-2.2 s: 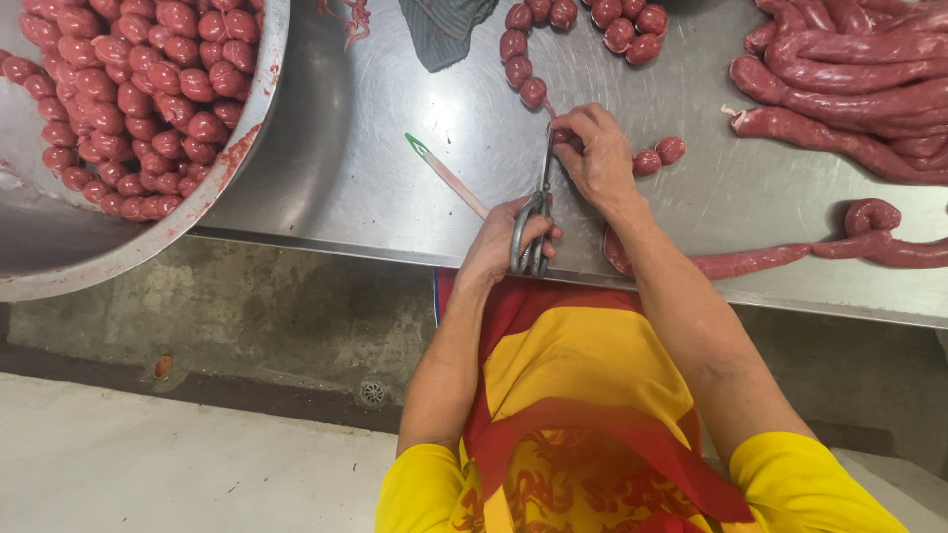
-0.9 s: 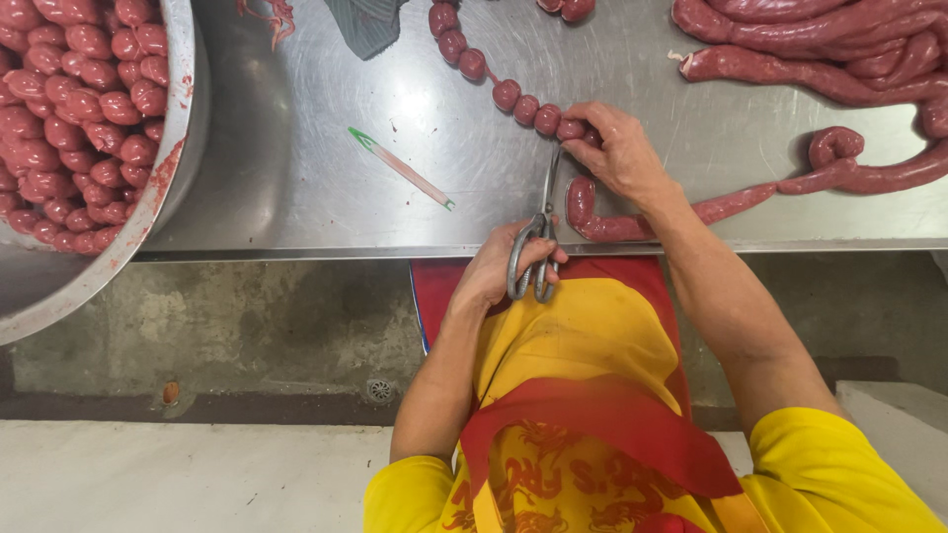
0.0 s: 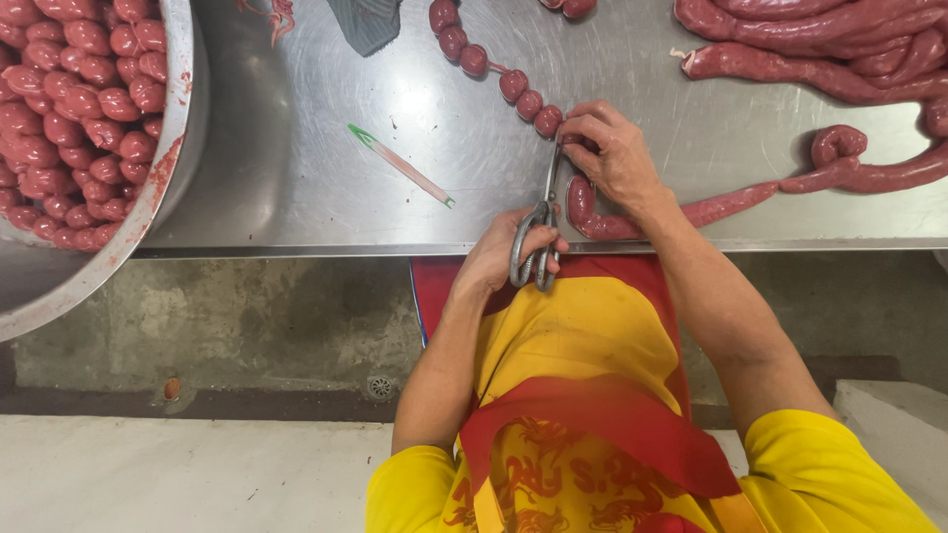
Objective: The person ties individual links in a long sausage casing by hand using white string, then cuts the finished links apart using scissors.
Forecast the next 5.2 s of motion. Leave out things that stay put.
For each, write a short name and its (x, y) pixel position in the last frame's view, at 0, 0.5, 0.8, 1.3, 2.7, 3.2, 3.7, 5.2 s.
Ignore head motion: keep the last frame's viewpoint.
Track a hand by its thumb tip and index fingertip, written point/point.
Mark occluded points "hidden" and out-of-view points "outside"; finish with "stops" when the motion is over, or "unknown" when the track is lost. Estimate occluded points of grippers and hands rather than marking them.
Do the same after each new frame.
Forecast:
metal scissors with gray handles: (545, 210) (545, 212) (547, 214) (542, 212) (382, 184) (284, 197) (141, 199) (343, 178)
long red stuffed sausage: (755, 194) (755, 194) (755, 194) (755, 194) (755, 194) (755, 194) (755, 194) (666, 181)
chain of tied sausage links: (474, 61) (473, 60) (474, 60) (478, 58) (554, 97) (499, 96) hidden (731, 6)
short piece of round sausage links: (579, 142) (579, 141) (578, 140) (578, 135) (671, 207) hidden hidden hidden
left hand: (553, 228)/(560, 217) (551, 226)/(559, 214) (553, 228)/(559, 220) (547, 232)/(553, 222) (404, 186)/(371, 156) (355, 186)/(307, 158) (244, 209)/(189, 188) (633, 149)/(639, 136)
right hand: (566, 149)/(563, 131) (567, 150)/(564, 134) (566, 150)/(565, 131) (567, 151)/(568, 121) (565, 144)/(578, 120) (472, 53)/(474, 43) unknown

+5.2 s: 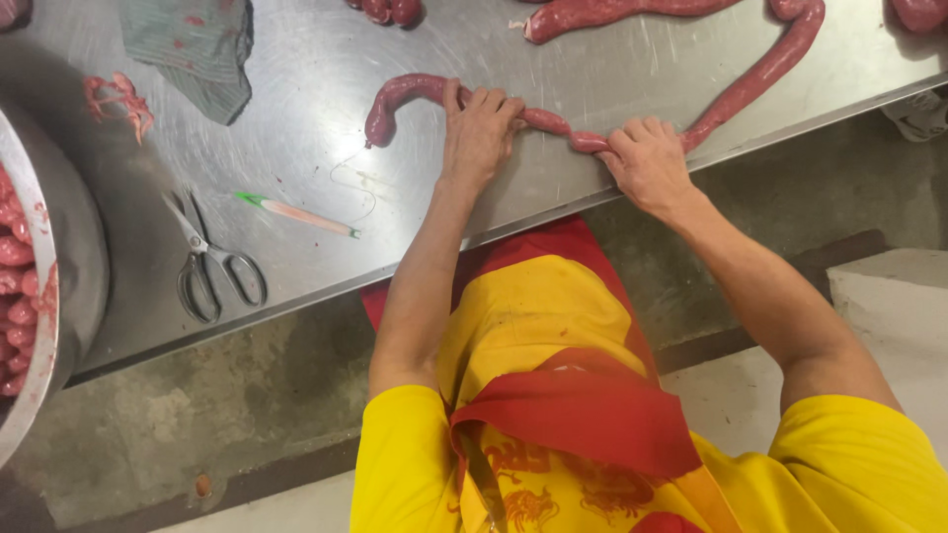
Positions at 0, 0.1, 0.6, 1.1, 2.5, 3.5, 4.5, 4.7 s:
green netting needle wound with white string: (298, 215) (298, 215) (298, 215) (298, 215) (298, 215) (298, 215) (293, 170) (340, 178)
long red stuffed sausage: (578, 139) (574, 133) (575, 164) (573, 181) (570, 121) (562, 93) (604, 115) (645, 133)
left hand: (519, 123)/(520, 109) (516, 126)/(520, 113) (537, 145)/(563, 156) (407, 110)/(422, 112) (591, 99)/(593, 74) (654, 67)/(645, 34) (388, 179)/(361, 145) (349, 202)/(300, 190)
right hand: (598, 158)/(614, 144) (587, 167)/(597, 130) (572, 194)/(584, 174) (526, 204)/(518, 156) (584, 124)/(591, 118) (640, 88)/(639, 82) (742, 87)/(757, 73) (756, 104)/(759, 77)

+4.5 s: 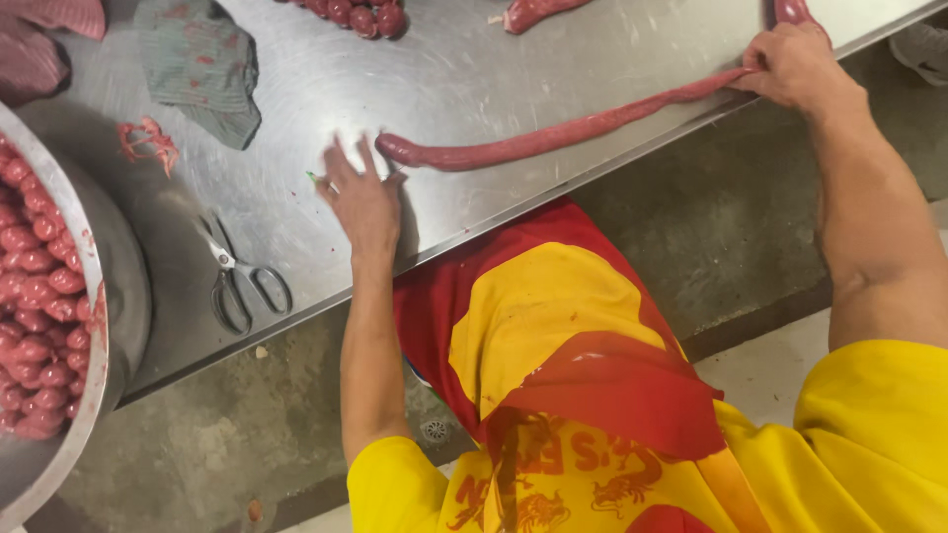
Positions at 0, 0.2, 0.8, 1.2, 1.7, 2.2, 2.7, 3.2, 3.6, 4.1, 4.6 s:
green netting needle wound with white string: (326, 188) (350, 197) outside (273, 241) (286, 292) (274, 324) (37, 308) (275, 272) (312, 174) (266, 173) (310, 166)
long red stuffed sausage: (615, 118) (654, 130) (624, 137) (624, 137) (583, 132) (596, 137) (604, 142) (615, 126) (605, 137) stops
left hand: (412, 183)/(387, 153) (376, 209)/(333, 199) (206, 59)/(230, 88) (377, 210)/(380, 198) (378, 275)/(382, 267) (444, 288)/(438, 282) (241, 304)/(220, 269) (345, 281)/(335, 255) (387, 185)/(385, 171) (397, 189)/(389, 165) (411, 168)/(400, 154)
right hand: (750, 83)/(764, 68) (764, 96)/(765, 70) (332, 156)/(329, 151) (387, 125)/(399, 112) (441, 182)/(431, 153) (439, 165)/(448, 155) (426, 150)/(428, 141) (481, 177)/(476, 147) (471, 184)/(463, 164) (468, 196)/(449, 171) (455, 194)/(456, 165)

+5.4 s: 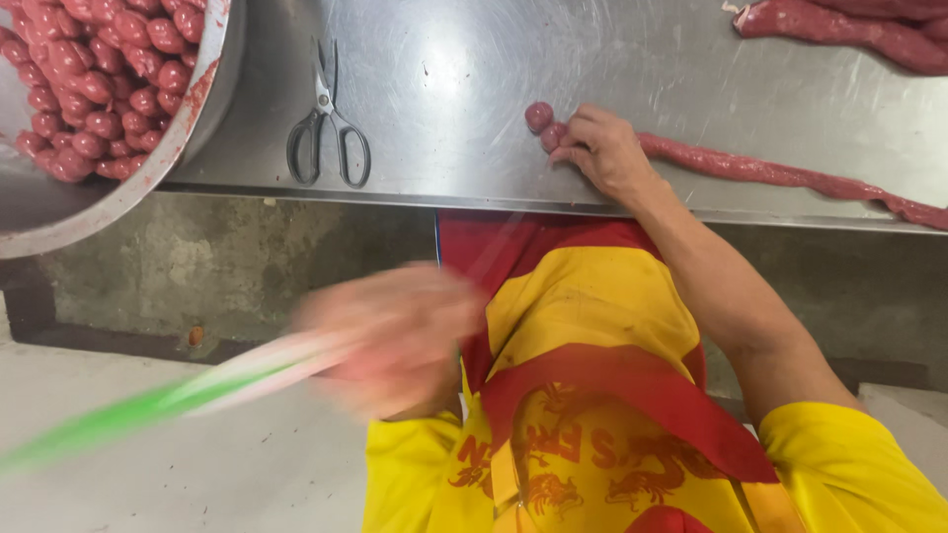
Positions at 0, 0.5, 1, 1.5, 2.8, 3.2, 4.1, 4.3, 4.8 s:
green netting needle wound with white string: (207, 389) (462, 135) (611, 108) (756, 101) (530, 131) (462, 310) (520, 200) (601, 110) (550, 88)
long red stuffed sausage: (755, 170) (758, 168) (738, 181) (736, 175) (724, 178) (728, 176) (753, 175) (757, 180) (740, 180)
left hand: (382, 348)/(419, 353) (460, 159)/(464, 160) (589, 147)/(592, 113) (726, 110)/(735, 92) (540, 145)/(529, 124) (500, 313)/(508, 291) (508, 213)/(510, 181) (581, 117)/(579, 82) (539, 115)/(541, 86)
right hand: (550, 158)/(562, 144) (583, 159)/(595, 125) (566, 184)/(567, 153) (550, 226)/(541, 185) (552, 188)/(561, 154) (552, 176)/(571, 162) (596, 174)/(605, 134) (579, 160)/(587, 124) (569, 164)/(567, 138)

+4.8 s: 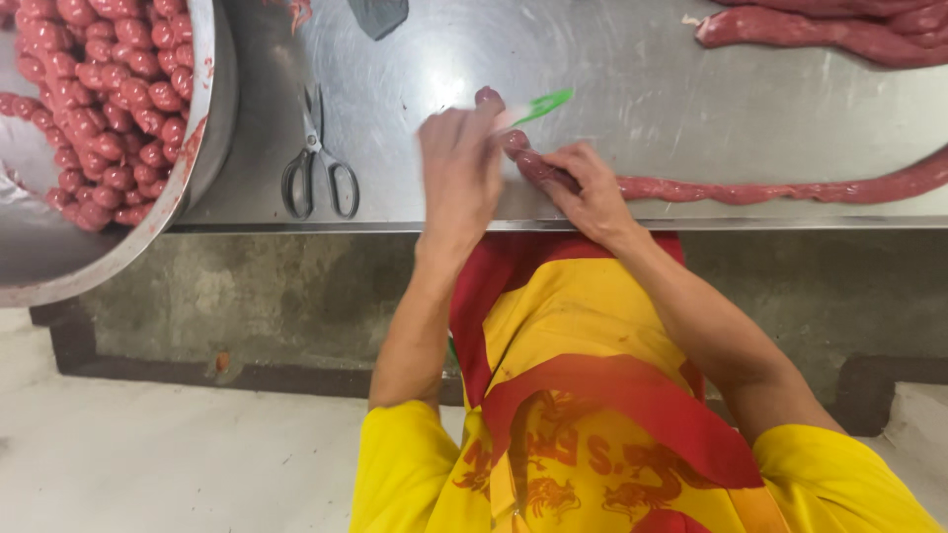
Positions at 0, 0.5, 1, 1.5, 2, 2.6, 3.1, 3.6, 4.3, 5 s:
green netting needle wound with white string: (514, 116) (511, 158) (447, 257) (199, 163) (381, 116) (538, 113) (493, 127) (504, 120) (539, 233) (405, 248)
long red stuffed sausage: (711, 191) (695, 196) (698, 185) (688, 192) (687, 192) (698, 186) (692, 191) (688, 189) (680, 191) (701, 189)
left hand: (506, 141)/(505, 115) (522, 164)/(518, 146) (446, 269)/(453, 251) (289, 195)/(300, 140) (407, 182)/(391, 121) (499, 114)/(486, 93) (495, 139)/(489, 126) (516, 127)/(508, 112) (544, 252)/(554, 232) (401, 273)/(398, 261)
right hand: (546, 183)/(542, 159) (531, 190)/(544, 164) (526, 185)/(531, 173) (530, 188)/(520, 163) (512, 198)/(503, 183) (520, 178)/(517, 148) (543, 181)/(538, 154) (523, 179)/(534, 154) (514, 185)/(525, 170) (554, 182)/(570, 150)

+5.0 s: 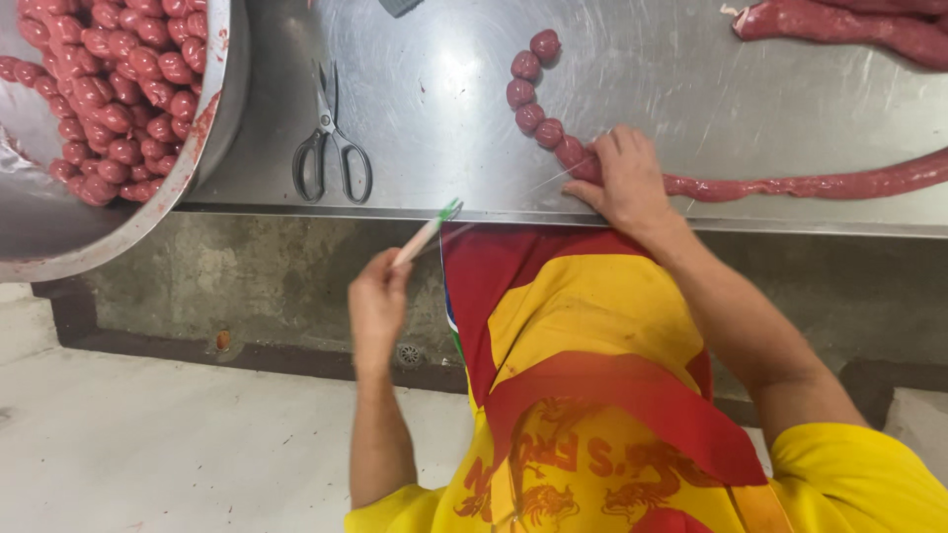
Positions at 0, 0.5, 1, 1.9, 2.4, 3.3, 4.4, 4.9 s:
green netting needle wound with white string: (419, 240) (600, 108) (515, 187) (373, 427) (69, 432) (626, 186) (595, 143) (582, 254)
long red stuffed sausage: (726, 190) (714, 181) (716, 181) (708, 175) (734, 182) (755, 191) (765, 199) (755, 189)
left hand: (414, 265)/(411, 253) (608, 111)/(596, 104) (498, 192)/(497, 163) (428, 440)/(456, 417) (102, 445)/(123, 414) (599, 190)/(597, 165) (578, 164)/(577, 128) (569, 263)/(568, 247)
right hand: (574, 178)/(592, 146) (546, 205)/(546, 163) (565, 190)/(552, 165) (545, 181)/(560, 156) (558, 167)/(569, 160) (571, 175)/(577, 162) (593, 167)/(587, 151) (582, 165)/(578, 172)

